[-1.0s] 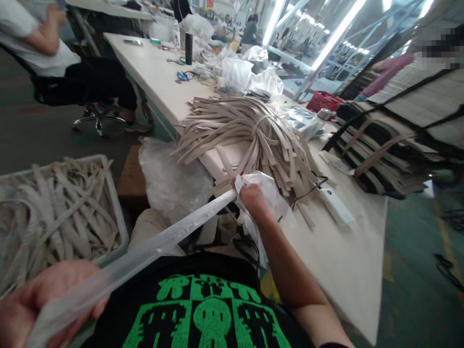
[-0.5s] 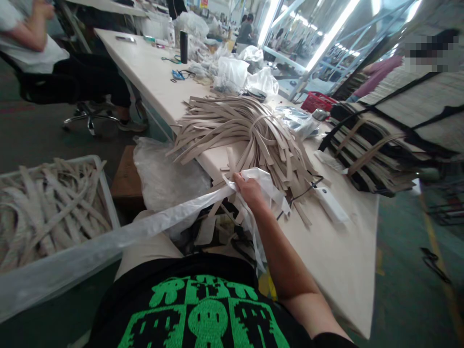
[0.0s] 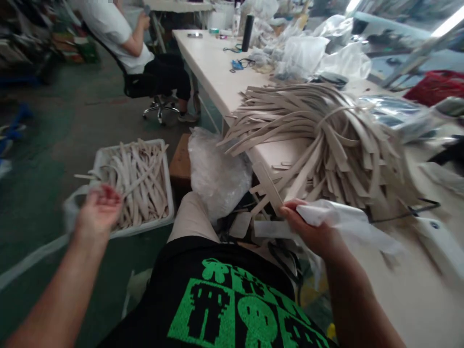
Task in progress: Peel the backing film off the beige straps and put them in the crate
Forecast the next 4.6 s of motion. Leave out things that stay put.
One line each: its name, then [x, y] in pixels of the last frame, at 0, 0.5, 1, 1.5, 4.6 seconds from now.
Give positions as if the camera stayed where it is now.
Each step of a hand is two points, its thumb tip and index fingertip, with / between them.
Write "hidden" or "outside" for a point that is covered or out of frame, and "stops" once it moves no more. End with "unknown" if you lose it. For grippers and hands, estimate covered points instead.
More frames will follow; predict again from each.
translucent white film strips: [335, 217] [274, 244] [254, 231] hidden [229, 203]
beige strap: [268, 186] [224, 223] [213, 213] [214, 208] [187, 192]
left hand: [110, 187]/[117, 183] [177, 180]/[177, 187] [190, 188]/[189, 193] [194, 190]/[194, 194] [194, 201]/[197, 201]
right hand: [278, 207]/[279, 214] [239, 234]/[244, 250] [229, 224]/[234, 233] unknown

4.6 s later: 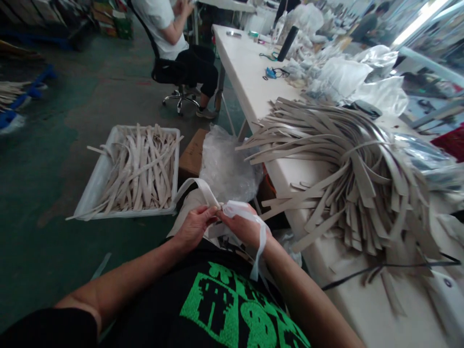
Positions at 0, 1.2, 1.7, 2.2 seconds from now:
translucent white film strips: [245, 213] [252, 225] [269, 227] [277, 220]
beige strap: [205, 191] [206, 197] [125, 62] hidden
left hand: [213, 203]/[214, 203] [207, 192]/[206, 194] [106, 66]/[122, 69] [171, 197]/[163, 197]
right hand: [219, 214]/[220, 219] [223, 224]/[225, 232] [240, 226]/[234, 227] [247, 214]/[241, 220]

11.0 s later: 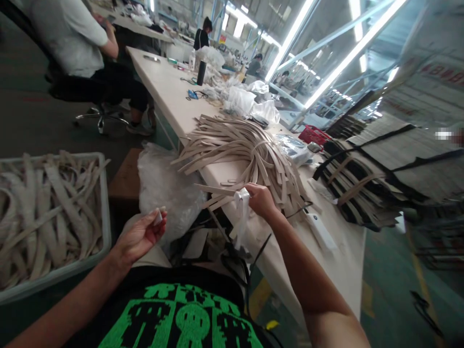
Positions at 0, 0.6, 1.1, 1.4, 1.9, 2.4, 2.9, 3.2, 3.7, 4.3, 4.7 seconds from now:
translucent white film strips: [241, 205] [219, 240] [221, 231] [213, 233] [194, 237] [193, 241] [207, 237] [201, 248] [193, 242] [186, 235] [189, 242]
beige strap: [221, 190] [173, 232] [180, 224] [176, 217] [162, 226] [171, 220] [178, 225] [178, 231] [170, 225] [169, 215] [171, 221]
left hand: [156, 215]/[159, 211] [141, 206]/[142, 206] [136, 208]/[136, 207] [138, 207]/[136, 208] [135, 207]/[133, 210] [148, 214]/[148, 214] [158, 216]/[157, 218] [162, 219]/[159, 222] [172, 223]/[169, 223] [177, 225]/[175, 224] [176, 223]/[172, 222]
right hand: [245, 195]/[241, 197] [202, 230]/[210, 238] [208, 225]/[213, 231] [203, 226]/[206, 231] [184, 234]/[182, 236] [192, 239]/[192, 240] [203, 239]/[199, 236] [201, 247]/[200, 249] [193, 246]/[194, 249] [191, 241]/[190, 245] [190, 244]/[192, 248]

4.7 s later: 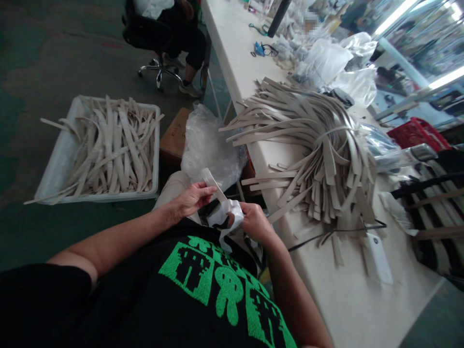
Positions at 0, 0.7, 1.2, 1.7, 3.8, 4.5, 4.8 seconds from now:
translucent white film strips: [228, 214] [233, 215] [237, 220] [235, 214] hidden [269, 217] [265, 204]
left hand: [220, 192]/[216, 189] [223, 190]/[220, 187] [230, 197]/[226, 190] [228, 199]/[225, 195] [190, 168]/[189, 171] [285, 246]/[278, 235] [270, 222]/[262, 222]

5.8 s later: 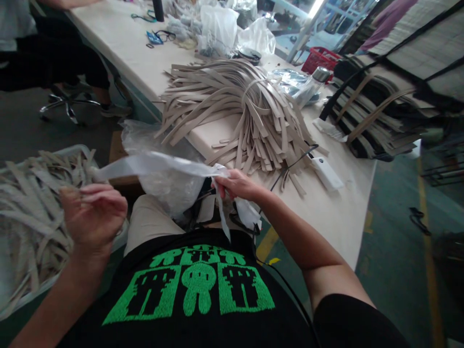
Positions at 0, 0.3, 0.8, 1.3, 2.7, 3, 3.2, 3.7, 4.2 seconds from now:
translucent white film strips: [181, 167] [205, 176] [190, 166] [172, 216] [183, 191] [182, 191] [174, 197] [163, 190] [179, 177]
left hand: [90, 187]/[98, 193] [201, 215]/[205, 211] [180, 191]/[198, 192] [198, 195]/[200, 204] [198, 194]/[194, 196] [193, 192]/[191, 197] [180, 195]/[180, 199] [175, 185]/[176, 194] [172, 185]/[179, 188]
right hand: [214, 178]/[214, 190] [191, 175]/[186, 181] [175, 162]/[167, 167] [182, 180]/[192, 188] [195, 200]/[200, 204] [214, 174]/[208, 175] [231, 162]/[224, 159] [173, 176]/[177, 196] [190, 140]/[188, 149]

